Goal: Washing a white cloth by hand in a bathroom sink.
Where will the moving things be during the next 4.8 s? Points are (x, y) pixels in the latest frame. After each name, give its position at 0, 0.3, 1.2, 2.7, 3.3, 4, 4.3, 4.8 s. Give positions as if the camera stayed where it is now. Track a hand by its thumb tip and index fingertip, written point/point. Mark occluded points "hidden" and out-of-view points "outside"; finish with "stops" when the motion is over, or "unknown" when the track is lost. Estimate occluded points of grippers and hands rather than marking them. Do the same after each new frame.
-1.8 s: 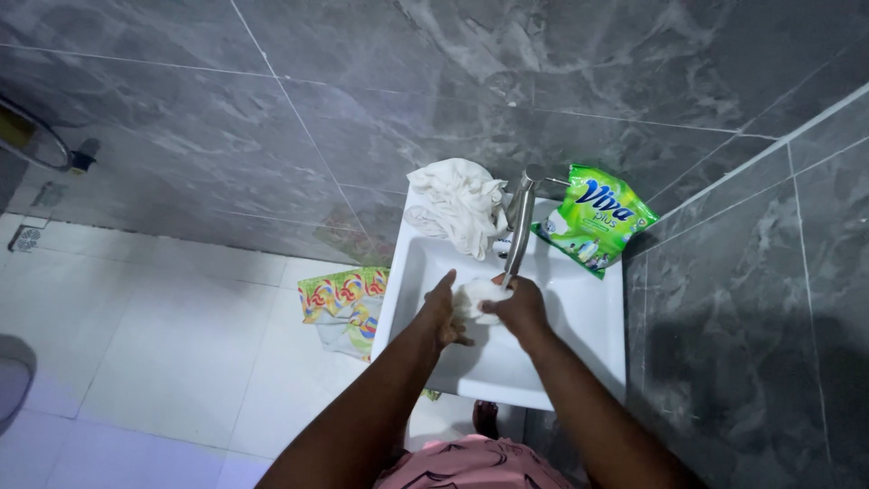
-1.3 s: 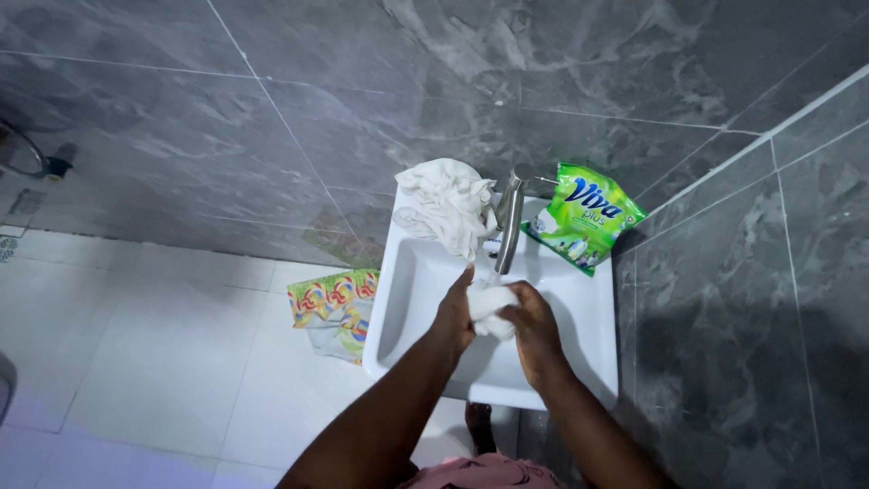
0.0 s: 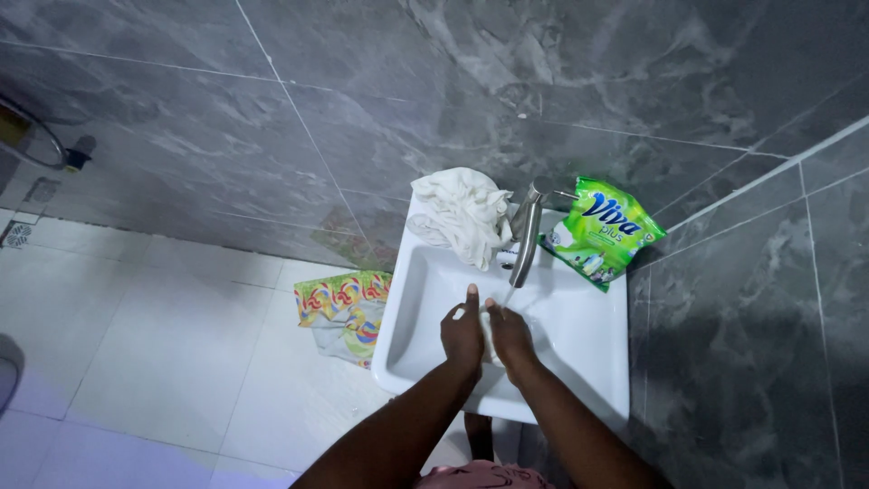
small white cloth: (489, 334) (473, 348) hidden (472, 300) (472, 300) hidden hidden hidden
bundle of white cloths: (462, 213) (462, 213) (456, 201) (445, 201) (461, 212) (457, 235) (460, 252) (462, 262)
left hand: (472, 287)/(480, 309) (464, 302)/(454, 321) (434, 230)/(418, 211) (468, 309)/(457, 306) (438, 256)/(437, 249) (446, 289)/(442, 281) (445, 264)/(441, 257) (433, 274)/(431, 270)
right hand: (491, 302)/(490, 312) (472, 311)/(472, 327) (462, 213)/(478, 203) (462, 212)/(466, 157) (495, 215)/(503, 205) (464, 238)/(469, 205) (471, 225)/(476, 193) (475, 315)/(484, 295)

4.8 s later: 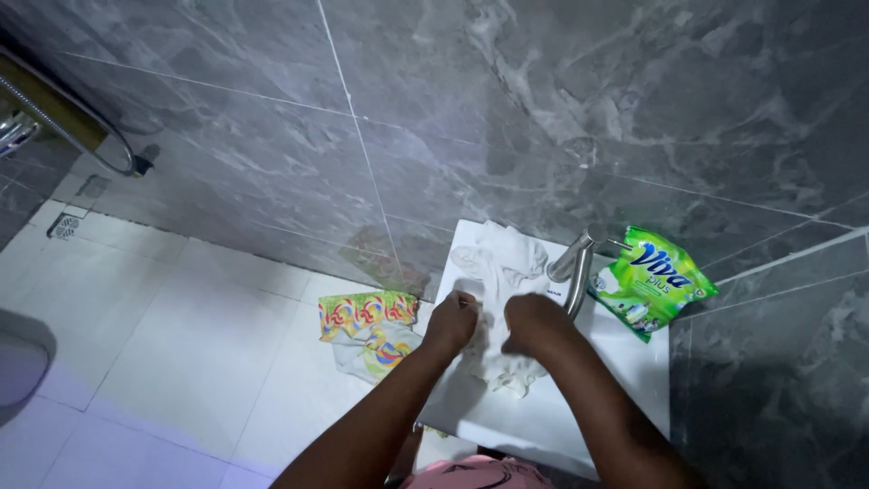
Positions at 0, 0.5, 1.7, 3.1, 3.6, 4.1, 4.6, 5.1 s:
bundle of white cloths: (500, 299) (503, 339) (535, 350) (514, 340) (541, 361) (556, 354) (535, 375) (541, 359)
left hand: (471, 307)/(468, 302) (479, 302)/(474, 294) (533, 355)/(542, 331) (498, 339)/(497, 301) (487, 315)/(501, 332) (499, 326)/(522, 348) (542, 332)/(535, 355) (536, 394)/(529, 387)
right hand: (511, 352)/(521, 334) (509, 276)/(483, 226) (569, 344)/(575, 325) (505, 341)/(509, 312) (502, 365)/(504, 341) (517, 366)/(520, 357) (552, 337)/(577, 325) (547, 368)/(551, 356)

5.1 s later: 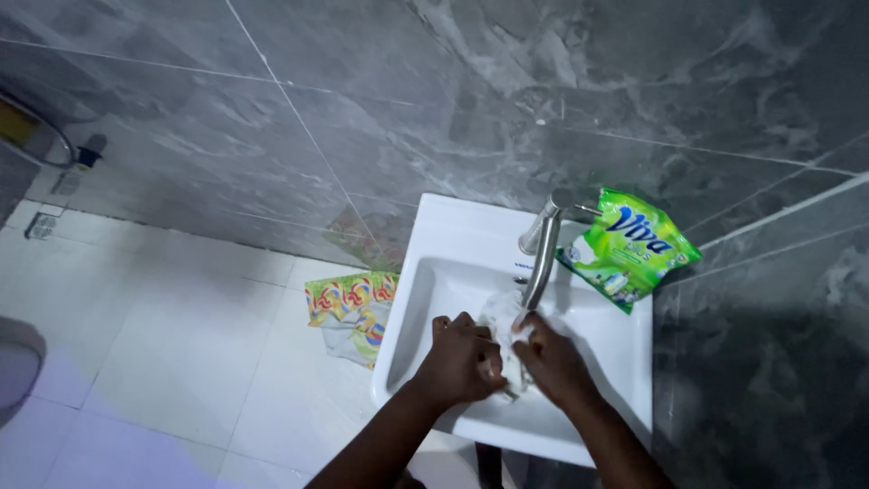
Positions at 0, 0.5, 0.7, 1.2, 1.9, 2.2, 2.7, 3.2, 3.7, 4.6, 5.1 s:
bundle of white cloths: (505, 342) (504, 320) (501, 314) (503, 320) (507, 323) (504, 327) (501, 321) (500, 309) (499, 328) (499, 329) (493, 304)
left hand: (497, 384)/(488, 378) (490, 337)/(497, 330) (486, 331)/(494, 321) (494, 307)/(472, 275) (500, 295)/(491, 281) (487, 361)/(487, 333) (489, 333)/(493, 325) (495, 317)/(497, 307) (475, 297)/(452, 283) (488, 368)/(486, 326) (482, 321)/(488, 307)
right hand: (516, 349)/(521, 335) (508, 333)/(516, 332) (507, 320)/(516, 312) (530, 305)/(563, 296) (526, 316)/(543, 291) (514, 370)/(524, 339) (497, 351)/(513, 317) (502, 336)/(509, 311) (528, 317)/(550, 299) (508, 369)/(521, 339) (494, 347)/(506, 313)

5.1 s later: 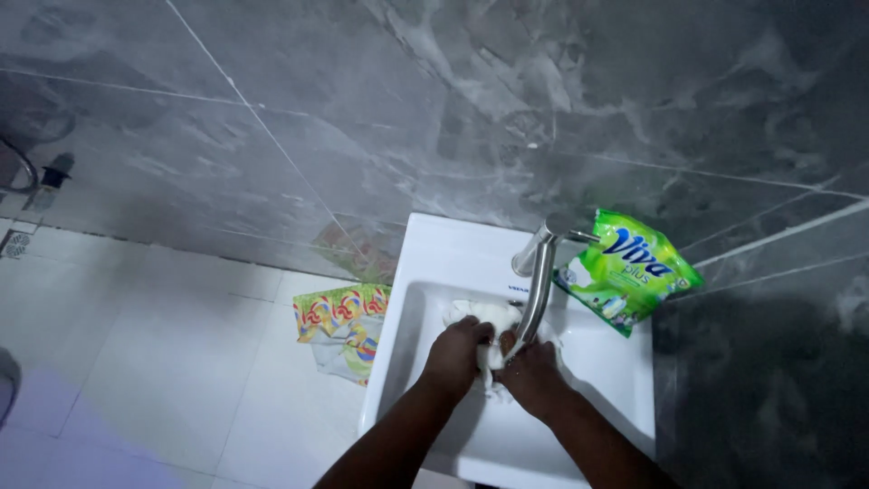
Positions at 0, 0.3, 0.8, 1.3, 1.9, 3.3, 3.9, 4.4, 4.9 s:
bundle of white cloths: (492, 337) (494, 331) (485, 355) (495, 368) (489, 367) (487, 364) (500, 376) (497, 377) (488, 356)
left hand: (480, 357)/(486, 343) (490, 335)/(488, 339) (450, 335)/(436, 308) (475, 344)/(460, 328) (466, 380)/(478, 339) (473, 336)/(442, 310) (481, 367)/(467, 333) (480, 389)/(477, 351) (475, 379)/(474, 332)
right hand: (493, 380)/(505, 345) (495, 373)/(503, 341) (507, 371)/(535, 341) (496, 370)/(510, 345) (495, 390)/(515, 360) (485, 369)/(519, 330) (497, 380)/(517, 337) (491, 405)/(498, 365) (480, 406)/(491, 340)

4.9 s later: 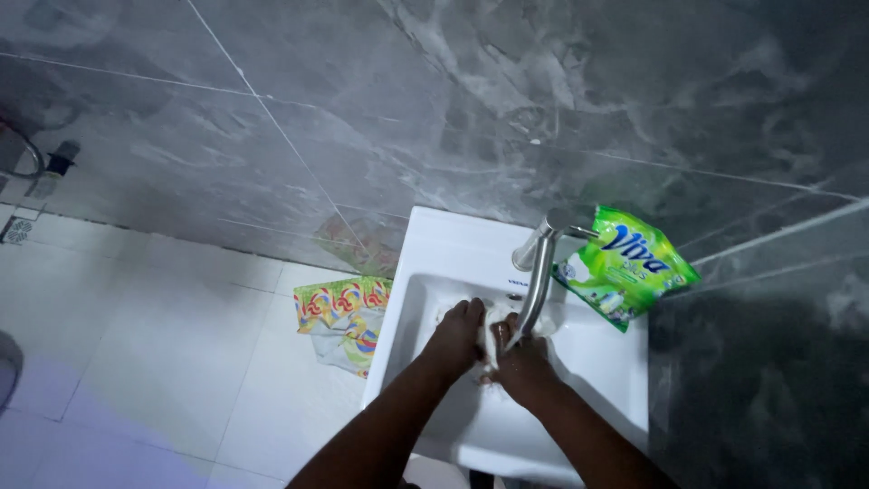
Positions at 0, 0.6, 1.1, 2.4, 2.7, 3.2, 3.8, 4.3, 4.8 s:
bundle of white cloths: (493, 336) (492, 329) (500, 344) (500, 360) (481, 335) (483, 309) (487, 343) (495, 353) (505, 366)
left hand: (479, 357)/(479, 312) (482, 336)/(484, 301) (481, 395)/(483, 370) (493, 402)/(491, 355) (485, 386)/(483, 355) (479, 342)/(479, 318) (467, 320)/(455, 301) (489, 331)/(478, 300) (496, 366)/(480, 342)
right hand: (484, 384)/(496, 320) (487, 373)/(497, 320) (497, 415)/(495, 375) (504, 389)/(511, 347) (482, 386)/(494, 358) (486, 347)/(488, 319) (515, 329)/(514, 320) (500, 329)/(518, 313) (531, 389)/(543, 359)

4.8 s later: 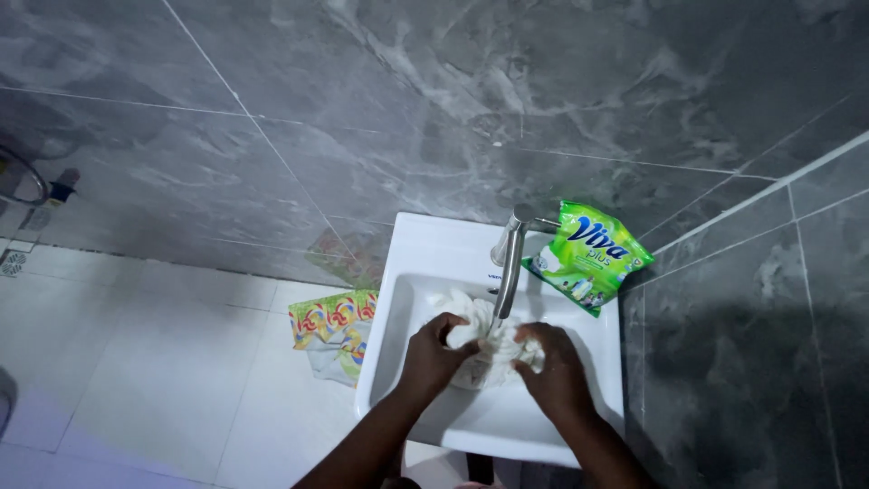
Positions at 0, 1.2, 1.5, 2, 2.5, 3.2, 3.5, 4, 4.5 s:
small white cloth: hidden (465, 321) (486, 340) (486, 341) (481, 310) (484, 327) (489, 344) (471, 346) (520, 349)
bundle of white cloths: (486, 342) (487, 405) stops
left hand: (479, 346)/(464, 327) (417, 302)/(415, 300) (462, 325)/(458, 322) (475, 327)/(479, 316) (461, 291)/(463, 284) (464, 299)/(474, 314) (473, 311)/(481, 321) (451, 320)/(477, 319) (518, 368)/(511, 346)
right hand: (514, 367)/(523, 338) (526, 340)/(526, 320) (520, 350)/(520, 317) (491, 363)/(498, 318) (478, 342)/(493, 302) (493, 342)/(494, 323) (501, 381)/(501, 351) (510, 348)/(511, 329) (531, 338)/(537, 322)

